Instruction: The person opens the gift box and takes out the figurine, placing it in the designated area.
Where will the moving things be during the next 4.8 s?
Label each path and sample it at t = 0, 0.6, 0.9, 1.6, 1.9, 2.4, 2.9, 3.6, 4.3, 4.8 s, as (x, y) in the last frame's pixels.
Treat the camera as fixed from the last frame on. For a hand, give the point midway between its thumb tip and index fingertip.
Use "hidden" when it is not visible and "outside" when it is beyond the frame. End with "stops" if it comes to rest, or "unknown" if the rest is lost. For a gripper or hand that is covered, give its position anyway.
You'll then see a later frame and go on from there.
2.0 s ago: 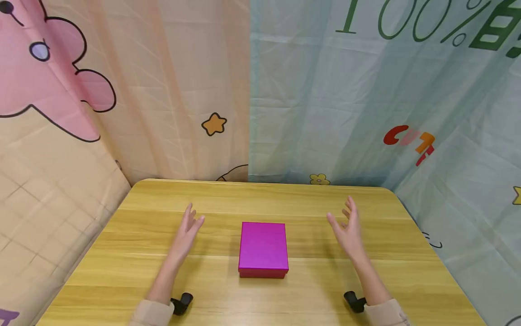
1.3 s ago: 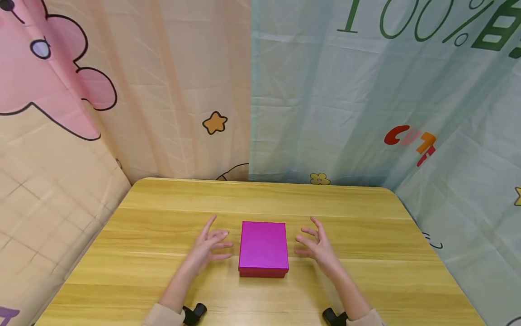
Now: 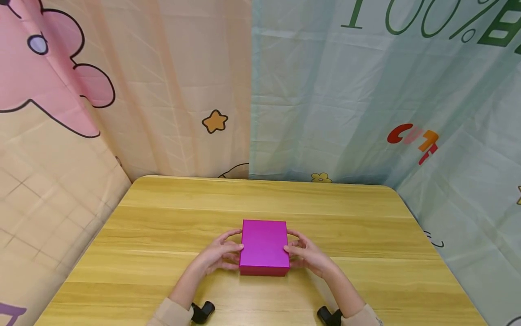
magenta gift box lid: (265, 244) (264, 244) (265, 242) (265, 237) (265, 232) (267, 222) (270, 223) (264, 226) (257, 224) (246, 225)
left hand: (240, 241) (240, 242) (240, 239) (239, 234) (240, 227) (240, 222) (237, 217) (238, 219) (230, 220) (220, 221)
right hand: (283, 241) (284, 242) (285, 240) (286, 234) (286, 228) (290, 221) (292, 216) (288, 221) (280, 223) (269, 223)

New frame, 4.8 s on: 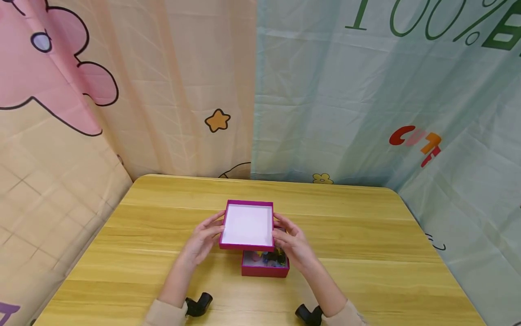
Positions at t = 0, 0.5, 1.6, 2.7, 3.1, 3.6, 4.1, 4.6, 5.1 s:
magenta gift box lid: (247, 225) (232, 223) (200, 227) (190, 237) stops
left hand: (222, 221) (207, 219) (173, 225) (165, 233) (169, 234) (168, 235) (169, 238) (168, 238) (162, 233)
right hand: (271, 224) (255, 221) (221, 224) (208, 233) (210, 235) (210, 236) (211, 238) (211, 238) (212, 227)

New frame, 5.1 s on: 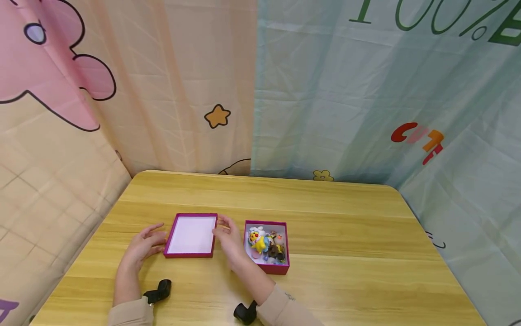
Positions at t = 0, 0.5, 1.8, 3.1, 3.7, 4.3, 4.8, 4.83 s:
yellow figurine with white hat: (258, 240) hidden (259, 240) (258, 242) (258, 241) (267, 230) (285, 219) (288, 218)
left hand: (161, 230) (172, 218) (238, 235) (243, 237) stops
right hand: (212, 224) (234, 208) (253, 240) (250, 243) (251, 243) (261, 231) (281, 221) (282, 220)

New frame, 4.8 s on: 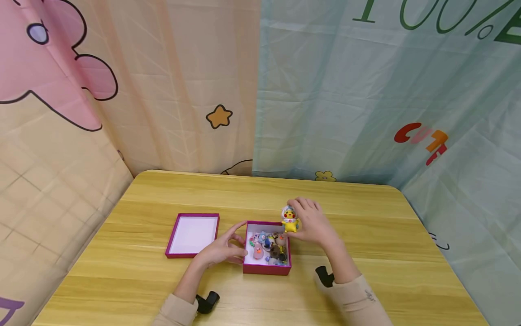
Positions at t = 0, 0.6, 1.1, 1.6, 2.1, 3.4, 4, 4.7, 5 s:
yellow figurine with white hat: (290, 219) (304, 222) (306, 226) stops
right hand: (284, 221) (299, 222) (302, 227) (302, 229) (303, 229) (295, 221) (273, 229) (257, 248) (255, 251)

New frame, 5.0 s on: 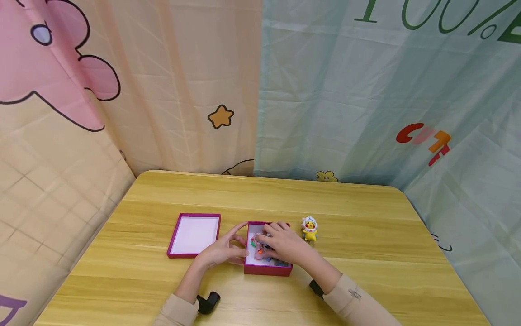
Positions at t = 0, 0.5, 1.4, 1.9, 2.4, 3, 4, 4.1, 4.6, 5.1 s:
small pink figurine: (260, 253) (259, 253) (260, 253) (264, 243) (278, 231) (308, 222) (330, 227) (330, 228) stops
right hand: (256, 251) (253, 253) (253, 252) (260, 243) (277, 229) (307, 220) (329, 227) stops

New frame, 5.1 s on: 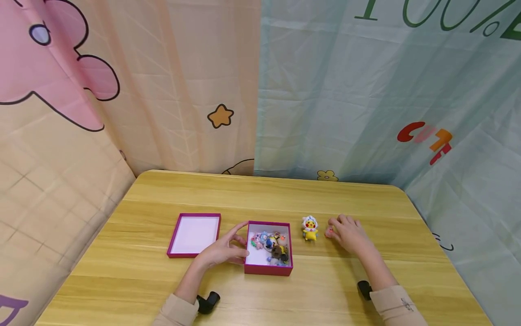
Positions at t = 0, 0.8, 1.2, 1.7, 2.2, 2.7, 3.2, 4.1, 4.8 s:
small light blue figurine: (264, 238) (264, 238) (264, 238) (264, 238) (264, 238) (263, 239) (262, 239) (262, 239) (279, 230)
right hand: (328, 231) (315, 222) (296, 227) (270, 236) (260, 242) (260, 241) (259, 240) (259, 237) (278, 229)

